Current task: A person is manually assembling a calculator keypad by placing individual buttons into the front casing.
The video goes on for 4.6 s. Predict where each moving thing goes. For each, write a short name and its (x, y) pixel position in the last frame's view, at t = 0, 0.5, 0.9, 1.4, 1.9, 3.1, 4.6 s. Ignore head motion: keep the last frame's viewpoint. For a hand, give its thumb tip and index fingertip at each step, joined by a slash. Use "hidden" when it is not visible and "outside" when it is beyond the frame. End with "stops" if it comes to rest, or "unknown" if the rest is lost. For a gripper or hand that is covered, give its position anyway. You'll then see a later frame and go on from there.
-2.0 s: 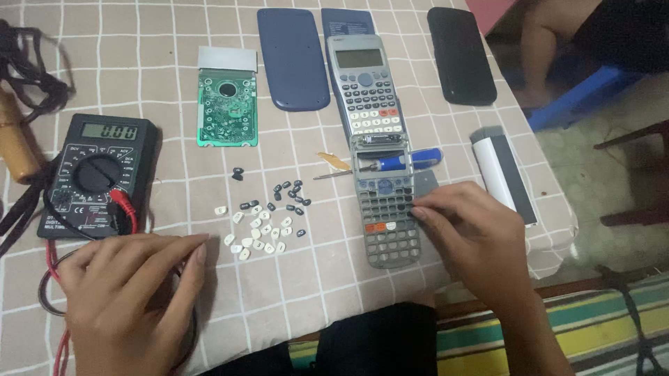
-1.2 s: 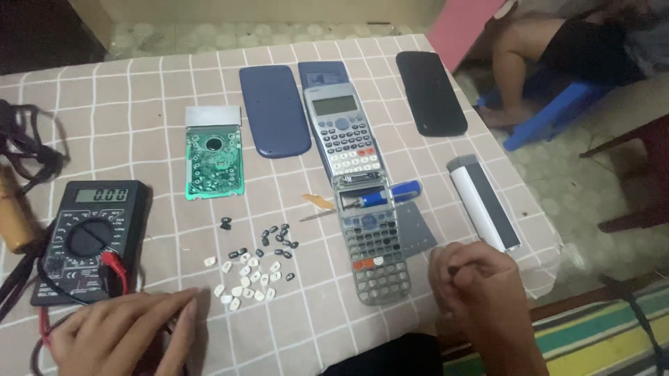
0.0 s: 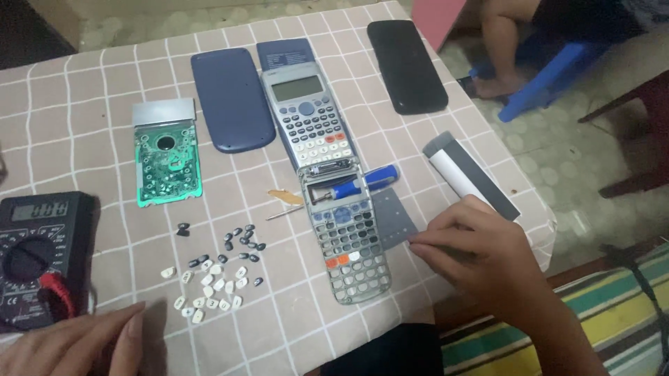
small black calculator button: (409, 241) (386, 236) (367, 230) (371, 229) (371, 229) hidden hidden
left hand: (130, 315)/(138, 302) (129, 304)/(140, 304) (137, 313)/(139, 310) (139, 317)/(138, 309) (127, 310)/(130, 315) (100, 349)/(104, 341) (170, 231)/(179, 209)
right hand: (415, 251)/(411, 246) (388, 245)/(385, 229) (370, 234)/(367, 227) (391, 241)/(382, 222) (386, 247)/(375, 231) outside (257, 81)/(243, 82)

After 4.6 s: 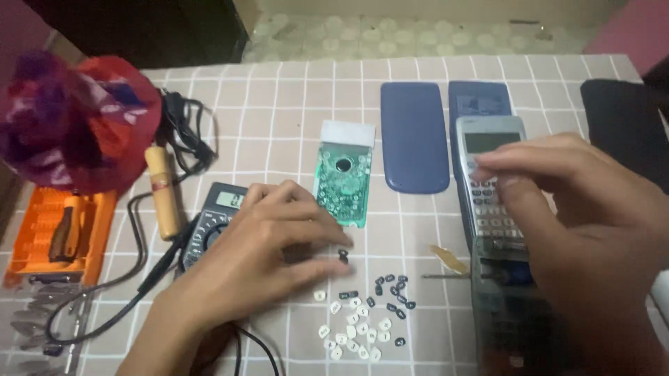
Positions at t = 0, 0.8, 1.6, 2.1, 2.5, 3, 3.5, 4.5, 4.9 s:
left hand: (350, 282)/(353, 254) (348, 266)/(342, 240) (353, 279)/(351, 249) (363, 282)/(360, 265) (364, 292)/(358, 288) (368, 295)/(357, 291) (365, 300)/(360, 289) (358, 319)/(364, 308) (360, 319)/(365, 313)
right hand: (500, 163)/(483, 161) (506, 162)/(479, 154) (508, 166)/(478, 156) (501, 166)/(474, 162) (497, 166)/(467, 167) (496, 166)/(466, 165) (487, 165)/(459, 169) (490, 172)/(458, 168) (488, 176)/(455, 171)

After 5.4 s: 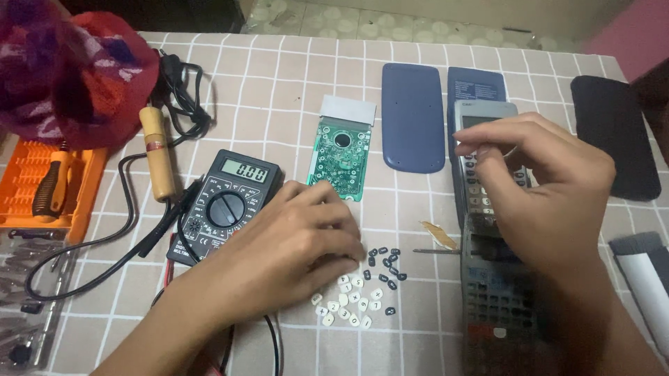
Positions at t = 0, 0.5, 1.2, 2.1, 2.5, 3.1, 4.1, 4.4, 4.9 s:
left hand: (363, 264)/(361, 265) (358, 267)/(372, 261) (345, 276)/(377, 257) (358, 270)/(370, 259) (358, 279)/(367, 267) (366, 261)/(377, 250) (325, 218)/(350, 192) (342, 249)/(344, 235) (345, 241)/(335, 239)
right hand: (487, 142)/(462, 140) (494, 143)/(462, 137) (510, 144)/(478, 136) (501, 140)/(475, 140) (501, 143)/(472, 141) (498, 146)/(465, 142) (501, 141)/(473, 139) (498, 145)/(470, 142) (498, 141)/(467, 142)

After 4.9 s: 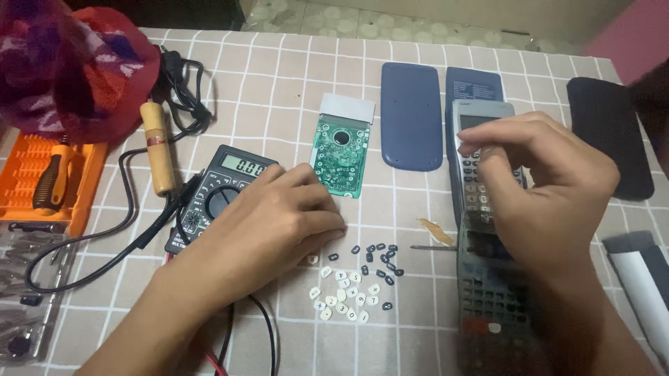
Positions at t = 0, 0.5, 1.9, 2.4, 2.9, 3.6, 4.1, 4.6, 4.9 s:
left hand: (343, 235)/(333, 234) (338, 235)/(337, 225) (346, 240)/(328, 233) (343, 253)/(327, 236) (337, 250)/(321, 243) (329, 198)/(340, 203) (321, 203)/(323, 199) (325, 226)/(332, 216) (323, 228)/(329, 227)
right hand: (494, 138)/(464, 139) (492, 139)/(467, 139) (490, 144)/(463, 141) (495, 139)/(473, 133) (494, 151)/(470, 138) (498, 141)/(470, 132) (495, 142)/(464, 134) (500, 131)/(479, 118) (430, 214)/(405, 201)

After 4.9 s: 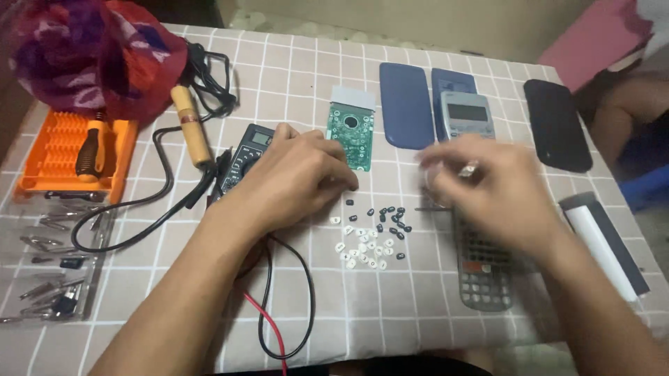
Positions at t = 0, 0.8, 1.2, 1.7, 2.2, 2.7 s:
left hand: (349, 189)/(352, 191) (339, 189)/(341, 204) (333, 189)/(344, 205) (350, 197)/(345, 203) stops
right hand: (439, 170)/(419, 162) (406, 236)/(404, 215) (406, 240)/(399, 221) (422, 238)/(419, 227) (415, 238)/(418, 226) (410, 239)/(409, 226)

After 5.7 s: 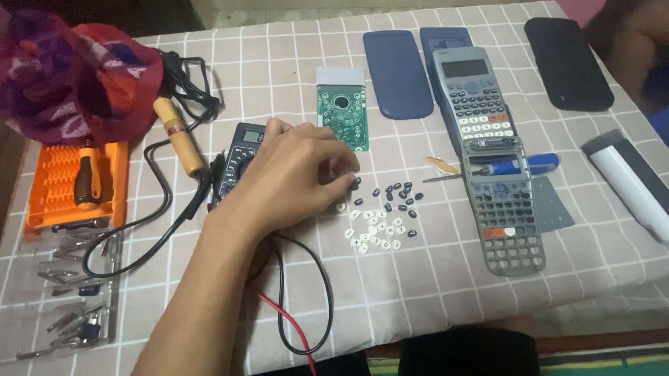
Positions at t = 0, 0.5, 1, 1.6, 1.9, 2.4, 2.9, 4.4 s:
left hand: (348, 175)/(349, 180) (347, 176)/(352, 179) (344, 181)/(355, 180) (359, 179)/(354, 183) (359, 188)/(353, 187) stops

